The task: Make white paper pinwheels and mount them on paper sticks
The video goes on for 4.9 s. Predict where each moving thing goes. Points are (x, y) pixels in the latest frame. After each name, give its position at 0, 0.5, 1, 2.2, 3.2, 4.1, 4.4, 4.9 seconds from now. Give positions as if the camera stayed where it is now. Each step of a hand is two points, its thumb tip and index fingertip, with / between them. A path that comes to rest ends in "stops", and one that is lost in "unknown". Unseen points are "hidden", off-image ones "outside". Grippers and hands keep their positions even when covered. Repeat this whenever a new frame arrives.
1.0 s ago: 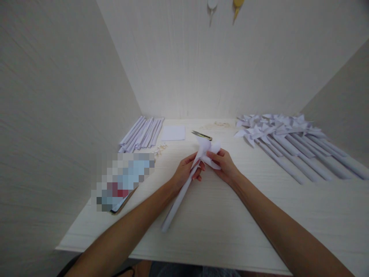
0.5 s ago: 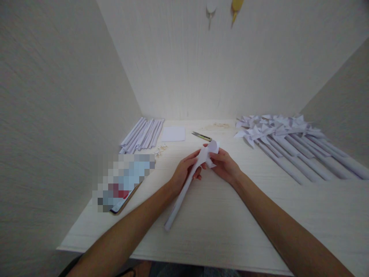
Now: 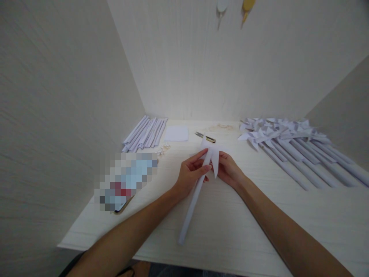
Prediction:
white paper pinwheel on a stick: (204, 170) (198, 163) (203, 167) (204, 167) (209, 161) (217, 156) (217, 155) (208, 150)
left hand: (212, 166)/(207, 148) (202, 156)/(201, 152) (208, 161)/(208, 165) (211, 160)/(211, 167) (206, 166)/(208, 172) (205, 166)/(204, 175) (206, 168)/(203, 175) (205, 162)/(205, 169)
right hand: (210, 156)/(209, 155) (219, 149)/(219, 146) (214, 153)/(213, 154) (211, 153)/(214, 153) (218, 150)/(222, 149) (229, 145)/(235, 145) (229, 145)/(236, 145) (214, 148)/(205, 152)

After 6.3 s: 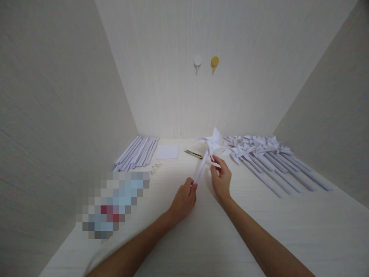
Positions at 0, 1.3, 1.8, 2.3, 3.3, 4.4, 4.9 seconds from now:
white paper pinwheel on a stick: (205, 157) (206, 159) (211, 161) (212, 162) (208, 160) (203, 147) (246, 137)
left hand: (196, 183)/(195, 190) (195, 183)/(196, 191) (196, 184)/(197, 193) (197, 185)/(198, 192) (197, 183)/(197, 191) (195, 184)/(195, 185) (197, 192)/(198, 186)
right hand: (212, 166)/(211, 156) (214, 170)/(213, 158) (226, 167)/(234, 154) (226, 167)/(233, 152) (214, 172)/(212, 161) (195, 172)/(200, 177) (244, 160)/(249, 156)

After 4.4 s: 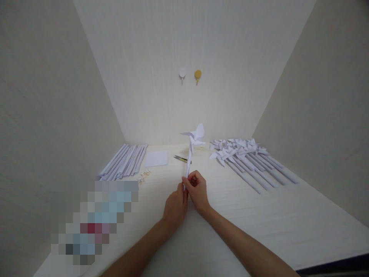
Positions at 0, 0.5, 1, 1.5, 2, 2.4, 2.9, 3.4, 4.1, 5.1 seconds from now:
white paper pinwheel on a stick: (190, 154) (226, 143) (297, 168) (291, 173) (289, 172) (287, 172) (285, 171) (289, 171) stops
left hand: (185, 189)/(186, 190) (187, 196)/(188, 190) (188, 196)/(189, 191) (188, 196)/(189, 193) (188, 197)/(189, 193) (188, 197)/(189, 193) (188, 197)/(190, 193) (189, 197)/(190, 193) (178, 176)/(179, 181) (165, 162)/(161, 162)
right hand: (184, 178)/(189, 181) (227, 162)/(232, 158) (309, 183)/(313, 184) (306, 187)/(312, 190) (303, 185)/(307, 188) (302, 184)/(303, 186) (296, 176)/(298, 178) (208, 179)/(206, 181) (187, 183)/(185, 185) (186, 184)/(184, 186)

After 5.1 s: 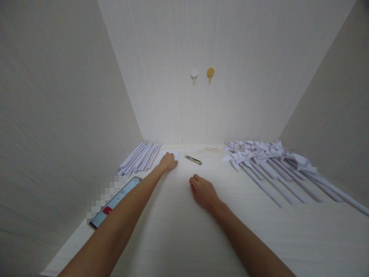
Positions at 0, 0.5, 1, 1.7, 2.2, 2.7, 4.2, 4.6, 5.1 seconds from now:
square white paper sheet: (174, 155) (174, 155) (174, 155) (174, 157) (170, 149) (191, 169) (183, 181) (186, 183) (188, 184)
left hand: (176, 161)/(172, 160) (175, 161)/(173, 162) (176, 160)/(173, 161) (171, 160)/(173, 160) (169, 147)/(168, 148) (181, 163)/(176, 166) (182, 177)/(182, 177) (187, 184)/(188, 186) (188, 181)/(190, 190)
right hand: (193, 184)/(190, 186) (193, 184)/(191, 186) (193, 184)/(191, 186) (192, 184)/(190, 186) (192, 184)/(190, 186) (201, 177)/(199, 173) (189, 196)/(189, 195) (196, 186)/(196, 190) (199, 183)/(200, 188)

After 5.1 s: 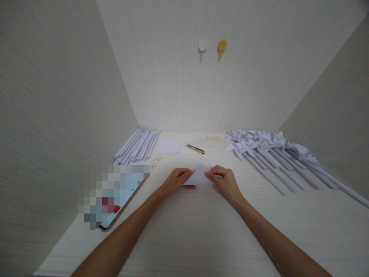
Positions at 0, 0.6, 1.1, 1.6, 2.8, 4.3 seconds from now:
square white paper sheet: (199, 176) (203, 187) (204, 188) (201, 177) (198, 172) (198, 169)
left hand: (195, 172)/(196, 181) (201, 190)/(196, 190) (201, 191)/(195, 191) (198, 181)/(194, 182) (195, 173)/(195, 177) (194, 170)/(193, 174)
right hand: (206, 173)/(207, 179) (203, 177)/(205, 177) (204, 179)/(209, 181) (211, 168)/(208, 165) (206, 171)/(208, 172) (215, 164)/(216, 165)

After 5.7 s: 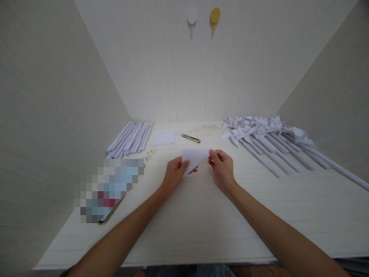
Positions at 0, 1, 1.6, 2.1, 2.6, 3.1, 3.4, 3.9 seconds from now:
square white paper sheet: (193, 159) (187, 151) (187, 150) (187, 151) (187, 151) (185, 151) (186, 150) (193, 157)
left hand: (192, 160)/(193, 162) (185, 155)/(186, 155) (185, 156)/(185, 154) (188, 157)/(187, 154) (187, 156)/(186, 154) (186, 155)/(186, 153) (187, 156)/(187, 154) (194, 162)/(194, 159)
right hand: (209, 150)/(210, 156) (183, 174)/(186, 179) (183, 175)/(186, 181) (183, 175)/(187, 182) (182, 176)/(188, 181) (181, 177)/(189, 183) (184, 172)/(189, 174) (196, 161)/(199, 164)

